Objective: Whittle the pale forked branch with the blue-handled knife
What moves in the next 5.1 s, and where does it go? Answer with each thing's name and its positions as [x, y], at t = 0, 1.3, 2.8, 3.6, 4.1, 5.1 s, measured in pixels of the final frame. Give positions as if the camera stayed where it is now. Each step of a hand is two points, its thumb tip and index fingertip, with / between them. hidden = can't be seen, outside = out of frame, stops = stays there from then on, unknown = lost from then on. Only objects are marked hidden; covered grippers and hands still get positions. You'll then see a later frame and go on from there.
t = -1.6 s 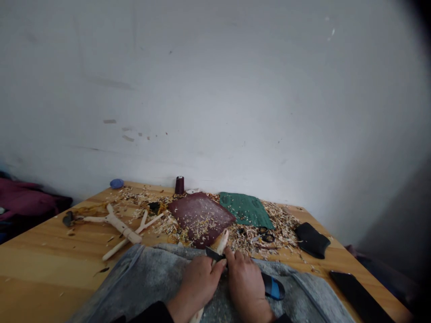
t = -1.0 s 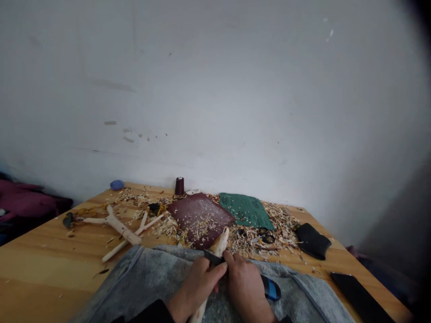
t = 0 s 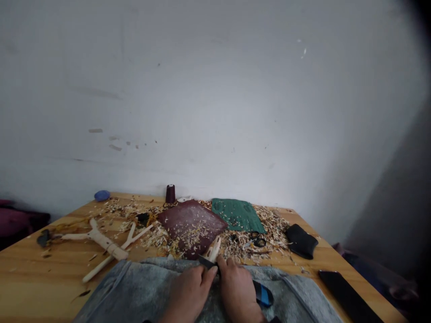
pale forked branch: [212, 257] [212, 257] [211, 258] [204, 262] [209, 264] [214, 269]
left hand: [210, 266]/[207, 285] [216, 274]/[212, 286] [213, 269]/[208, 286] [207, 257]/[207, 276] [208, 287]/[215, 283] [212, 295]/[225, 263]

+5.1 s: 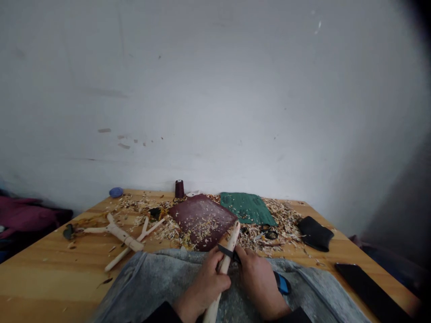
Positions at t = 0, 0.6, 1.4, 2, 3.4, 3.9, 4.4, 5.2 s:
pale forked branch: [226, 260] [225, 261] [226, 259] [227, 259] [225, 251] stops
blue-handled knife: [251, 266] [252, 257] [256, 258] [256, 256] [247, 267] [249, 266] [251, 265] [248, 267]
left hand: [225, 285]/[237, 254] [223, 285]/[233, 263] [224, 283]/[234, 261] [233, 270]/[235, 268] [233, 264]/[229, 267] [231, 263]/[228, 272] [231, 258]/[226, 275] [230, 261]/[226, 276]
right hand: [246, 261]/[235, 252] [248, 254]/[238, 242] [250, 253]/[240, 243] [253, 252]/[244, 239] [240, 262]/[230, 254] [242, 262]/[231, 248] [242, 260]/[233, 246] [242, 262]/[231, 250]

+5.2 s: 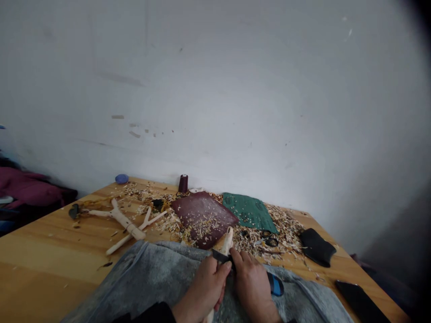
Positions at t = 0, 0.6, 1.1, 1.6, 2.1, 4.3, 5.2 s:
left hand: [230, 262]/[225, 276] [232, 264]/[229, 267] [230, 258]/[223, 274] [231, 260]/[228, 265] [231, 261]/[226, 267] [231, 266]/[234, 264] [234, 263]/[228, 271]

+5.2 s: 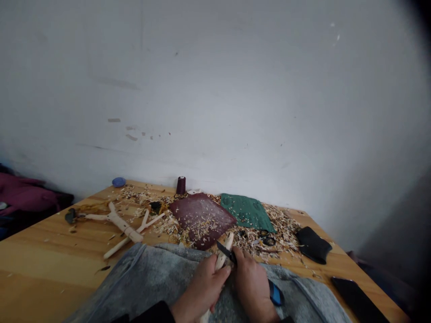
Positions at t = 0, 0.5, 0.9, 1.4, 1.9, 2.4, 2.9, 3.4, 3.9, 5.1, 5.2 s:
blue-handled knife: [247, 269] [250, 268] [249, 267] [242, 273] [242, 272] [241, 273] stops
left hand: [232, 262]/[226, 272] [221, 248]/[224, 264] [219, 264]/[221, 268] [222, 279]/[223, 284] [227, 274]/[226, 274] [229, 268]/[226, 270] [229, 266]/[227, 265] [227, 264]/[221, 279] [227, 266]/[221, 277] [225, 272]/[220, 285] [218, 270]/[216, 284]
right hand: [242, 264]/[233, 252] [246, 261]/[237, 253] [244, 261]/[234, 250] [235, 269]/[225, 261] [236, 268]/[226, 262] [234, 269]/[224, 262] [235, 269]/[224, 257] [235, 268]/[225, 258] [237, 270]/[225, 258] [235, 270]/[224, 261] [234, 270]/[222, 261]

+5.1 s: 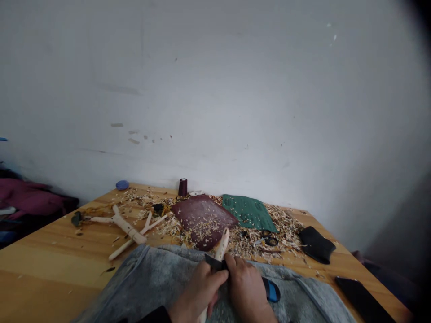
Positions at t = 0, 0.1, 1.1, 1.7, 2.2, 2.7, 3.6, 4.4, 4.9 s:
blue-handled knife: [242, 275] [241, 274] [243, 276] [245, 275] [243, 276] [244, 275] [244, 274] [253, 267] [253, 272]
left hand: [227, 272]/[221, 284] [220, 270]/[218, 284] [228, 270]/[223, 281] [225, 262]/[226, 277] [227, 266]/[224, 281] unknown
right hand: [237, 270]/[226, 261] [236, 270]/[224, 261] [236, 271]/[226, 263] [239, 268]/[230, 259] [237, 270]/[226, 259] [239, 269]/[229, 258] [238, 269]/[228, 260] [247, 259]/[240, 249] [247, 262]/[239, 255]

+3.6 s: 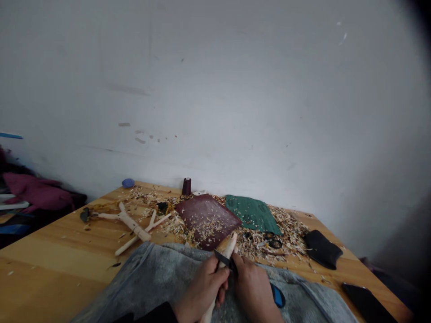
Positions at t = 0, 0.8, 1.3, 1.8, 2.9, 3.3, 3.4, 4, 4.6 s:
blue-handled knife: [247, 275] [256, 269] [257, 273] [247, 276] stops
left hand: [230, 268]/[227, 273] [225, 253]/[222, 274] [226, 270]/[226, 277] unknown
right hand: [241, 269]/[231, 261] [250, 260]/[243, 250] [250, 263]/[242, 256] [240, 271]/[231, 265] [243, 271]/[232, 259] stops

